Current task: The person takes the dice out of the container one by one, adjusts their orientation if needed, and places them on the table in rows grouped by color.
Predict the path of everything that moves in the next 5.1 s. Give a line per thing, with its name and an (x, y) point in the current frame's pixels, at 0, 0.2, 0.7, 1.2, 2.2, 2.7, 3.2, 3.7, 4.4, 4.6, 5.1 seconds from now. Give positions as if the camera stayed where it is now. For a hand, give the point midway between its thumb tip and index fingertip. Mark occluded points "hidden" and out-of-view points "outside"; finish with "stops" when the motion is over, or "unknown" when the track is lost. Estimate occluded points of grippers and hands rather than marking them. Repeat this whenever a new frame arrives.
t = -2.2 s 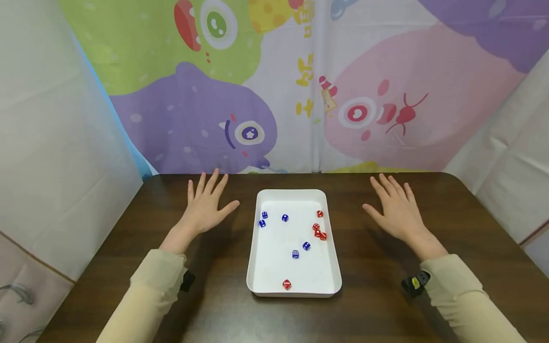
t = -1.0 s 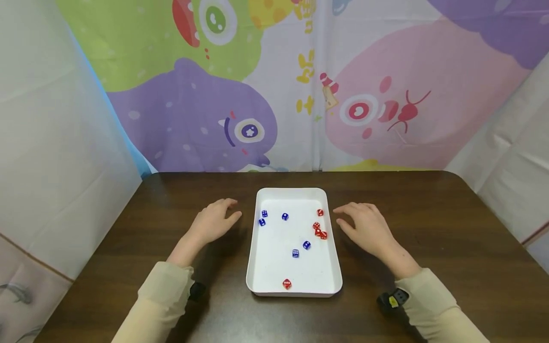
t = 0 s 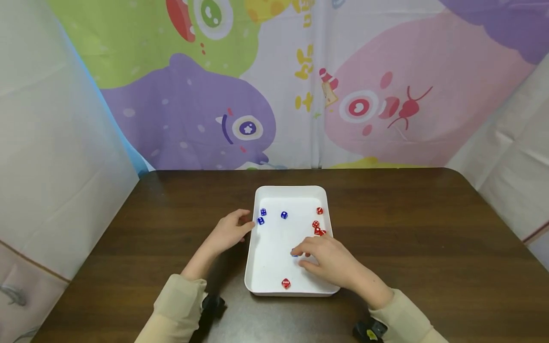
red die: (286, 283) (286, 283) (286, 283) (287, 283) (303, 254) (319, 235) (335, 213) (348, 202) (353, 202) stops
right hand: (292, 255) (288, 263) (281, 276) (283, 278) (300, 252) (315, 232) (328, 210) (342, 200) (346, 200) stops

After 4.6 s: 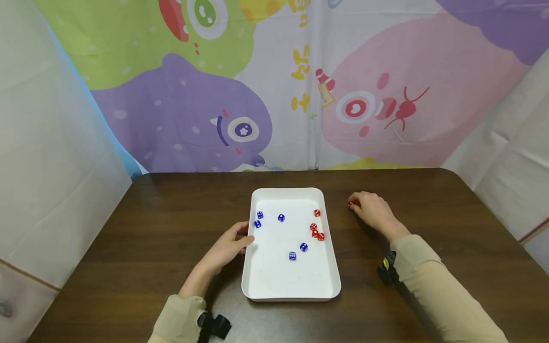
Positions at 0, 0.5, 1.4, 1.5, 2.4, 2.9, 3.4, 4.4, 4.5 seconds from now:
right hand: (344, 202) (345, 202) (344, 200) (343, 200) (321, 213) (314, 225) stops

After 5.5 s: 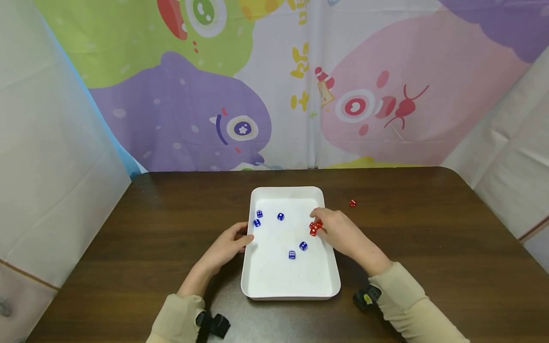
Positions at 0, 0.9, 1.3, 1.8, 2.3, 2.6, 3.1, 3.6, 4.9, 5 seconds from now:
red die: (318, 225) (319, 219) (326, 210) (338, 207) (346, 209) (350, 209) (353, 209) stops
right hand: (309, 221) (311, 218) (316, 210) (328, 205) (338, 208) (342, 207) stops

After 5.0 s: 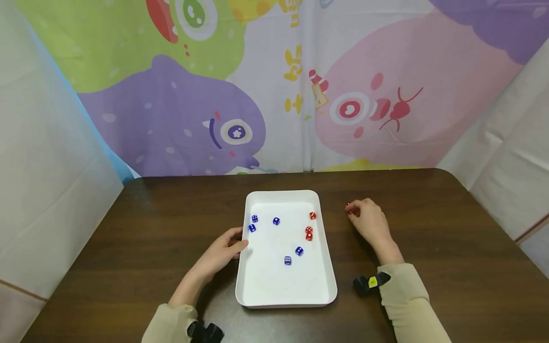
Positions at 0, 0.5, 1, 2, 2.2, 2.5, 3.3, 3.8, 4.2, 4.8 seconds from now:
red die: (309, 236) (309, 236) (309, 236) (309, 235) (309, 235) (310, 236) (312, 233) (316, 224) (322, 219) (334, 216)
right hand: (342, 211) (328, 208) (311, 217) (300, 234) (301, 235) (302, 237) (302, 234) (307, 225) (313, 218) (324, 214)

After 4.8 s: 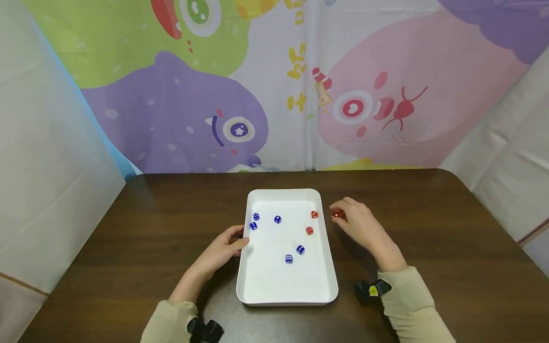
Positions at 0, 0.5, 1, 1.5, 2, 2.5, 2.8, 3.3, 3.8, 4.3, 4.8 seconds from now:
red die: (336, 215) (344, 218) (351, 220) (354, 223) stops
right hand: (326, 213) (335, 217) (343, 220) (344, 221) (345, 222) (345, 222) (345, 220) (337, 214) (317, 211) (302, 224) (301, 228)

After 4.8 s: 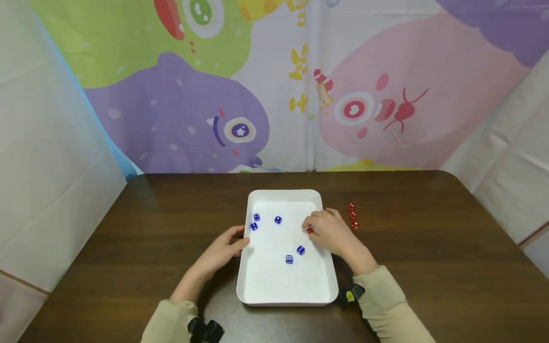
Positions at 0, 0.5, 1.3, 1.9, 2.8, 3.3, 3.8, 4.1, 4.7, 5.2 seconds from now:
red die: (310, 230) (311, 231) (311, 227) (318, 220) (343, 219) (351, 224) (355, 230) stops
right hand: (302, 229) (303, 232) (304, 228) (311, 218) (334, 218) (343, 222) (347, 228) stops

